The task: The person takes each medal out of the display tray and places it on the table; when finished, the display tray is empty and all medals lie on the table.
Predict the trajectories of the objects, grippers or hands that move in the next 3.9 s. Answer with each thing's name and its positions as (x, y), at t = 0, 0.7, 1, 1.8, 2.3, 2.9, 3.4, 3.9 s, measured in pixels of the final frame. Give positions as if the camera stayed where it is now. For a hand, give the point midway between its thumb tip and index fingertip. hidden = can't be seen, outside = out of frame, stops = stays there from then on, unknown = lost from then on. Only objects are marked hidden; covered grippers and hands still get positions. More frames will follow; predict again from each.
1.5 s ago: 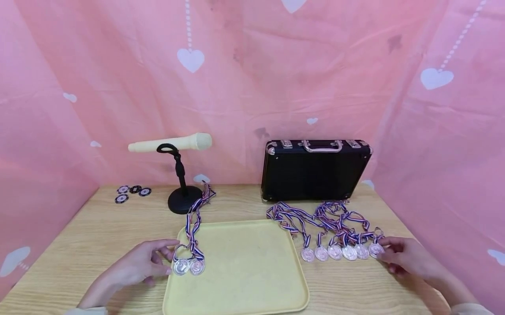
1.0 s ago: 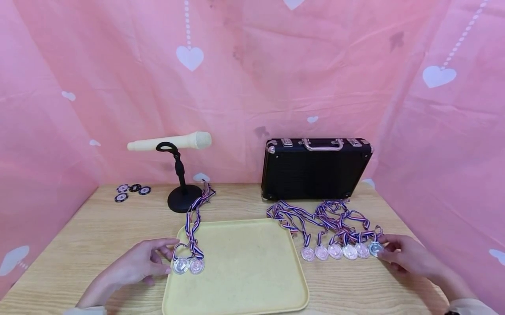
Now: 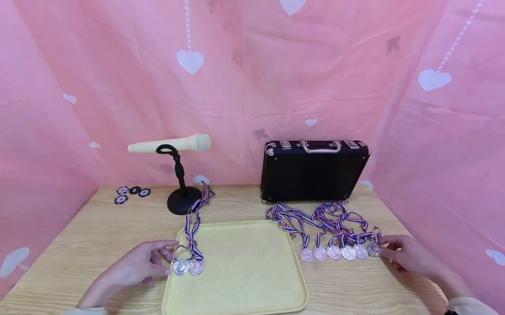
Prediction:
medal with striped ribbon: (196, 267) (196, 267) (196, 267) (197, 267) (200, 266) (218, 251) (238, 229) (269, 208)
right hand: (385, 251) (386, 243) (342, 226) (209, 270) (210, 269) (226, 252) (245, 225) (277, 206)

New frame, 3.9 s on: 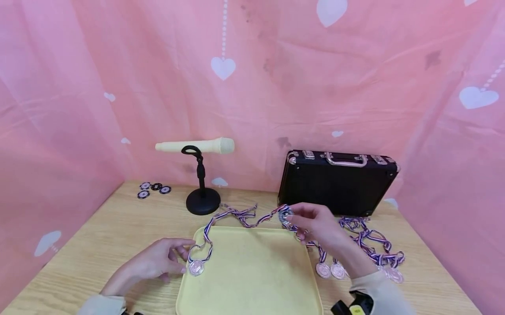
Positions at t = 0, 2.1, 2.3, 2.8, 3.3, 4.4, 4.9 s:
medal with striped ribbon: (286, 216) (415, 262) (413, 272) (414, 276) (414, 281) hidden (413, 278)
right hand: (295, 215) (429, 265) (423, 273) unknown

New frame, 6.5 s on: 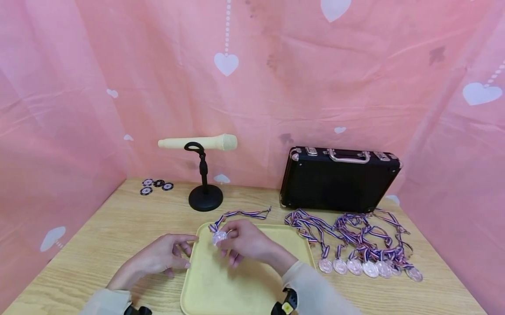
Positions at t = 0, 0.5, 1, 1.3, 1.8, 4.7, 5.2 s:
medal with striped ribbon: (220, 238) (272, 198) (333, 166) (388, 152) (443, 148) (500, 153) (463, 209)
right hand: (225, 243) (276, 202) (336, 166) (392, 156) (447, 151) (489, 152) unknown

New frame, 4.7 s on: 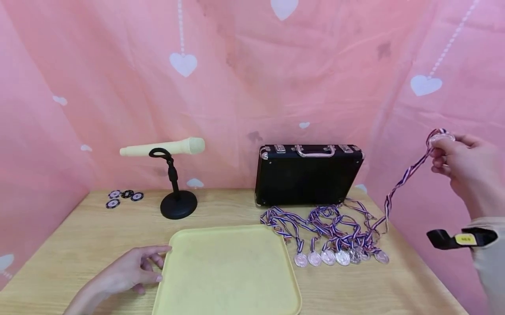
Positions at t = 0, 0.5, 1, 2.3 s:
medal with striped ribbon: (442, 140) (418, 193) (399, 234) (393, 252)

